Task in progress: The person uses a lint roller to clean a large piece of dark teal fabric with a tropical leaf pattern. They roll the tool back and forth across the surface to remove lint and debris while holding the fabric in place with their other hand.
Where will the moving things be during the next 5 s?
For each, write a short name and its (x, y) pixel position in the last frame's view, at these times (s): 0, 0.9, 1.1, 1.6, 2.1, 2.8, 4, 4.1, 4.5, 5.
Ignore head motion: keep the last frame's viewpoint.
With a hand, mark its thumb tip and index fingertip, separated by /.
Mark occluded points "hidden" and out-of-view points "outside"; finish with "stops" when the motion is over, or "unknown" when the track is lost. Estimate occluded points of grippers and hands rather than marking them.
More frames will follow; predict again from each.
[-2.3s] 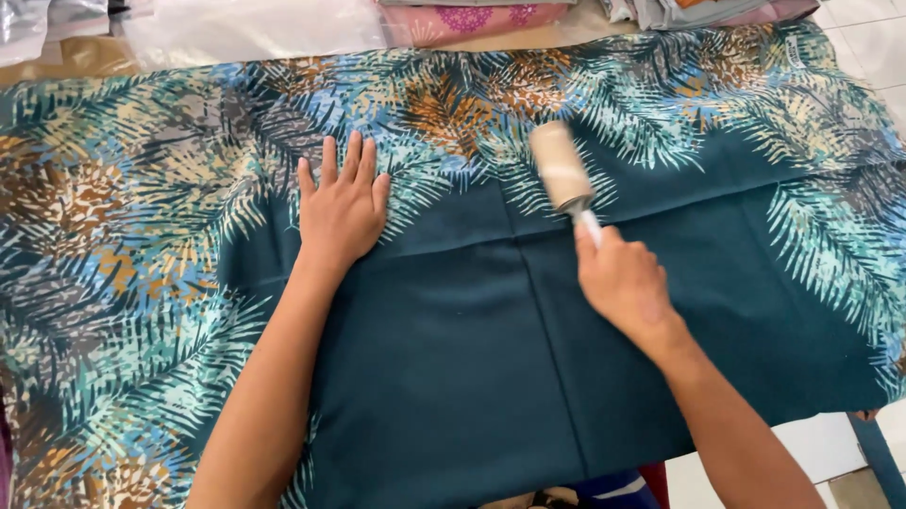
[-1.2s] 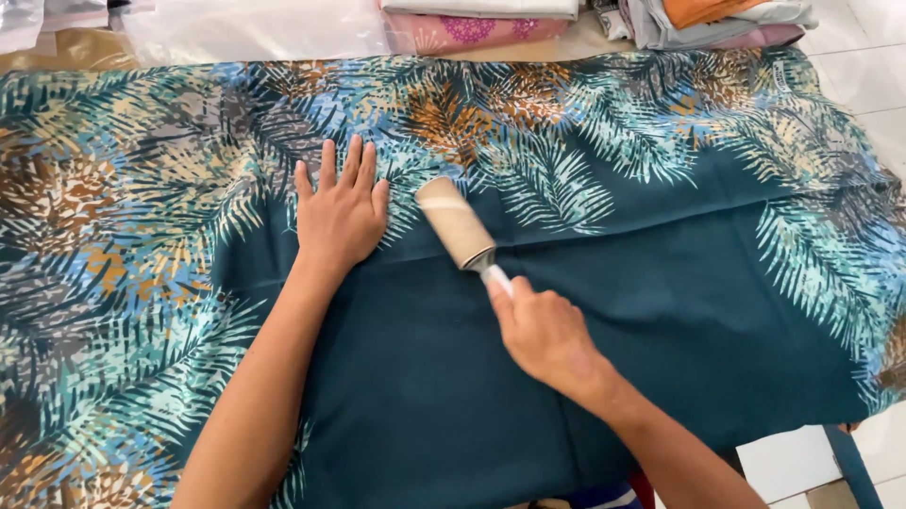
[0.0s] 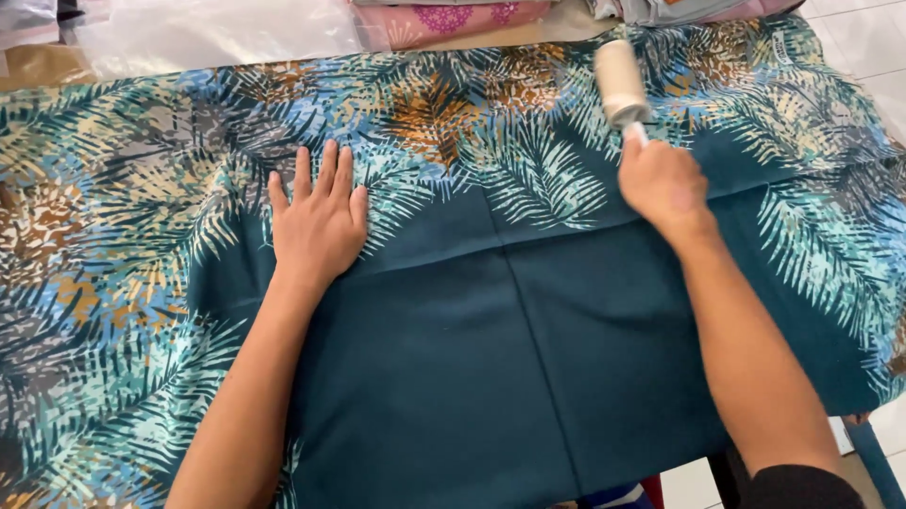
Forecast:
beige lint roller with white and gray handle: (623, 98) (545, 85) (625, 65) (554, 89) (626, 108) (637, 168) (695, 129) (721, 125) (559, 218) (675, 171)
left hand: (360, 188)/(345, 151) (442, 120)/(417, 83) (443, 119)/(417, 81) (443, 121)/(417, 84) (442, 120)/(416, 85) (487, 186)/(470, 140) stops
right hand: (628, 141)/(645, 168) (555, 126)/(576, 151) (623, 105)/(639, 132) (568, 135)/(589, 148) (637, 158)/(657, 188) (646, 216)/(668, 240) (708, 162)/(721, 201) (732, 154)/(745, 200) (597, 261)/(623, 287) (691, 218)/(714, 253)

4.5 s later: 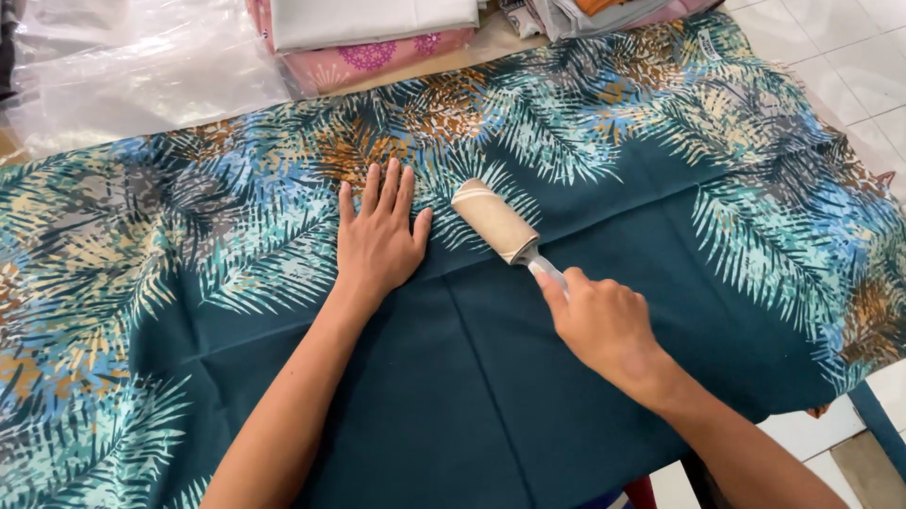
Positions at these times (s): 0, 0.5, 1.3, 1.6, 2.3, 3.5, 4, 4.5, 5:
beige lint roller with white and gray handle: (508, 235) (620, 175) (625, 190) (655, 171) (816, 112) (669, 115) (754, 76) (686, 79) (735, 40)
left hand: (430, 210)/(409, 167) (430, 209)/(406, 165) (467, 204)/(455, 152) (545, 239)/(526, 179) (550, 240)/(525, 177) (603, 88)/(616, 62) (586, 89)/(591, 53) (582, 89)/(578, 48) (588, 89)/(593, 49)
right hand: (548, 275)/(581, 297) (640, 221)/(670, 252) (668, 231)/(703, 259) (692, 203)/(728, 240) (836, 143)/(848, 193) (718, 136)/(742, 178) (777, 97)/(802, 138) (719, 100)/(745, 142) (759, 76)/(789, 117)

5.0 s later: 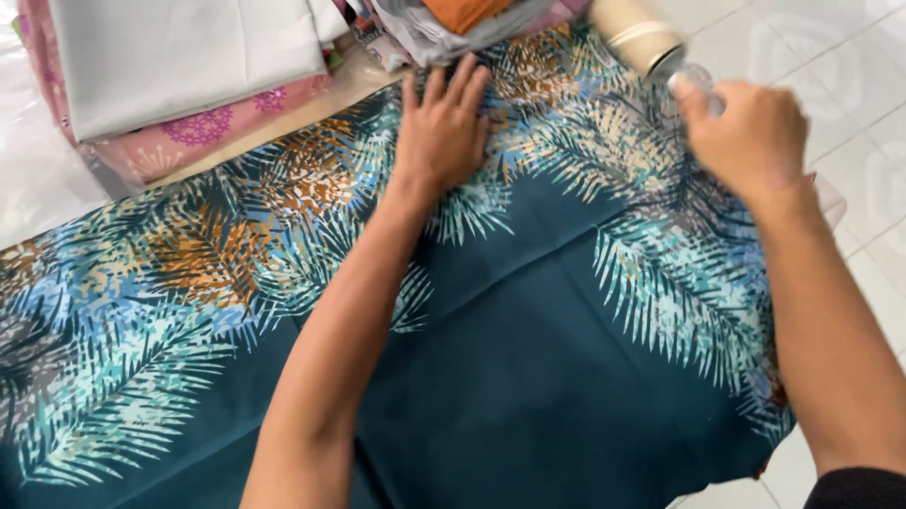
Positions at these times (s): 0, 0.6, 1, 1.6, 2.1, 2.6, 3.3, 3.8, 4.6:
beige lint roller with white and gray handle: (651, 47) (580, 86) (624, 48) (623, 55) (544, 104) (657, 48) (604, 63) (551, 101) (625, 135)
left hand: (490, 122)/(487, 76) (614, 284)/(629, 224) (599, 254)/(608, 215) (489, 170)/(464, 122) (492, 170)/(437, 112) (492, 169)/(437, 110) (432, 144)/(385, 103) (433, 144)/(373, 102) (433, 149)/(375, 106)
right hand: (682, 90)/(720, 133) (617, 111)/(649, 138) (654, 89)/(685, 132) (652, 87)/(674, 121) (592, 120)/(630, 156) (677, 77)/(695, 101) (633, 96)/(657, 132) (604, 119)/(636, 143) (683, 166)/(699, 189)

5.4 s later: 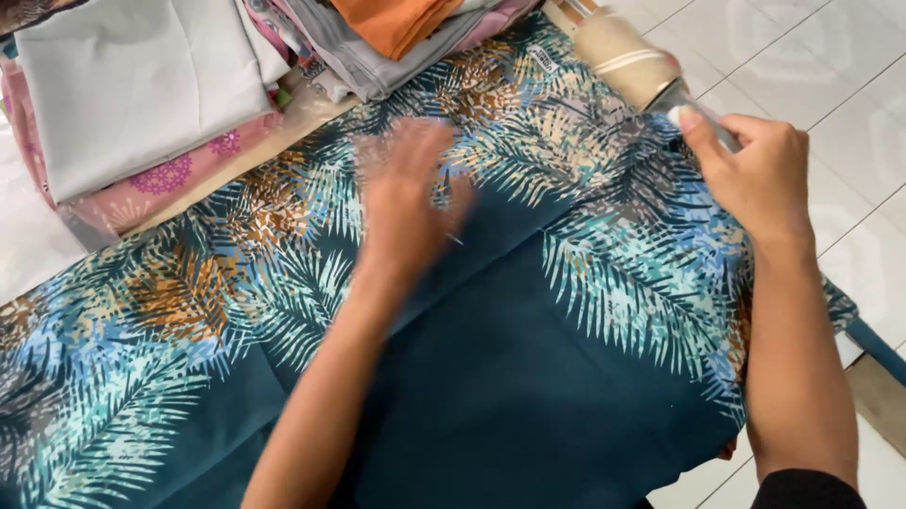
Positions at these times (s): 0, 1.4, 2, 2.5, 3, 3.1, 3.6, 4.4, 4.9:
beige lint roller with white and gray handle: (646, 76) (707, 84) (664, 120) (683, 99) (651, 132) (659, 118) (592, 133) (556, 52) (328, 213)
left hand: (467, 178)/(444, 130) (586, 267)/(583, 197) (584, 267)/(578, 198) (581, 270)/(577, 201) (580, 269)/(576, 201) (579, 269)/(576, 200) (578, 268)/(573, 199) (375, 333)/(326, 278) (228, 374)/(140, 345)
right hand: (684, 119)/(708, 149) (761, 115)/(772, 129) (738, 135)/(741, 147) (755, 129)/(746, 138) (723, 143)/(729, 155) (727, 130)/(733, 147) (671, 142)/(678, 139) (600, 120)/(618, 96) (399, 234)/(407, 211)

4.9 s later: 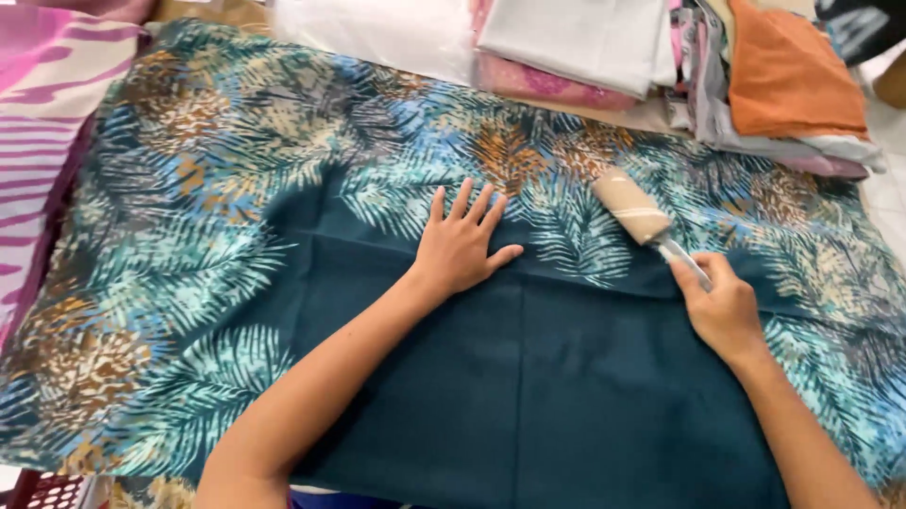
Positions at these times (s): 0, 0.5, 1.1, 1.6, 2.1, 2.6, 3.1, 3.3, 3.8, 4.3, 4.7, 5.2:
beige lint roller with white and gray handle: (644, 221) (626, 225) (287, 180) (247, 172) (239, 162) (305, 66) (274, 164) (281, 114) (320, 53) (288, 118) (321, 58) (300, 116)
left hand: (517, 247)/(498, 189) (316, 220)/(298, 180) (232, 210)/(163, 147) (176, 203)/(166, 198) (242, 233)/(188, 204) (245, 240)/(180, 202) (242, 234)/(184, 202) (244, 236)/(184, 203) (241, 237)/(184, 203) (239, 236)/(181, 203) stops
right hand: (682, 271)/(693, 264) (644, 268)/(660, 274) (333, 195)/(341, 194) (301, 192)/(311, 179) (290, 169)/(300, 167) (343, 97)/(352, 99) (324, 155)/(334, 165) (328, 125)/(340, 135) (349, 85)/(374, 84) (338, 118)/(348, 130) (354, 83)/(374, 96) (349, 116)/(363, 129)

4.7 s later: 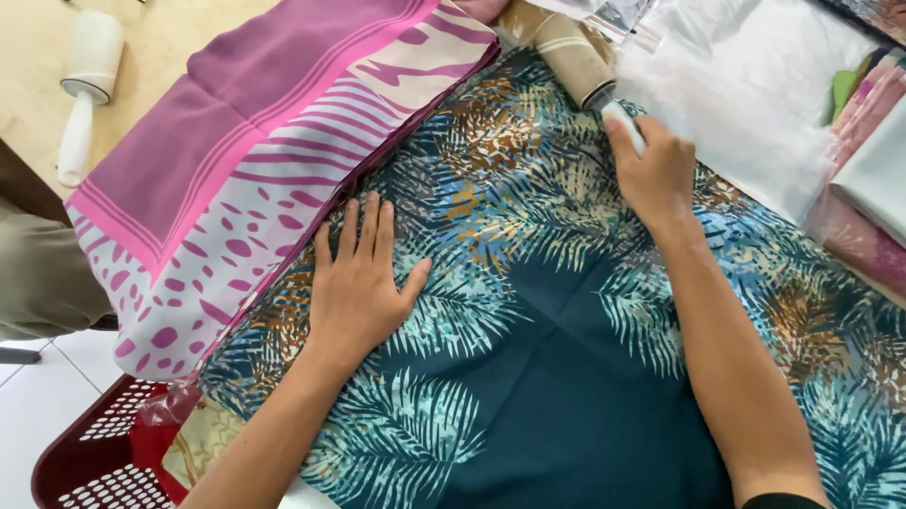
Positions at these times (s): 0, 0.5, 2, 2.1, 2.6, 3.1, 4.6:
beige lint roller with white and gray handle: (585, 75) (537, 141) (566, 138) (528, 198) (556, 154) (623, 113) (548, 241)
left hand: (428, 259)/(388, 201) (432, 258)/(385, 197) (442, 265)/(373, 195) (442, 267)/(372, 193) stops
right hand: (612, 117)/(622, 133) (595, 162)/(599, 176) (604, 187)/(629, 220) (579, 237)/(611, 257) (594, 197)/(627, 214) (653, 172)/(680, 200) (598, 261)/(641, 294)

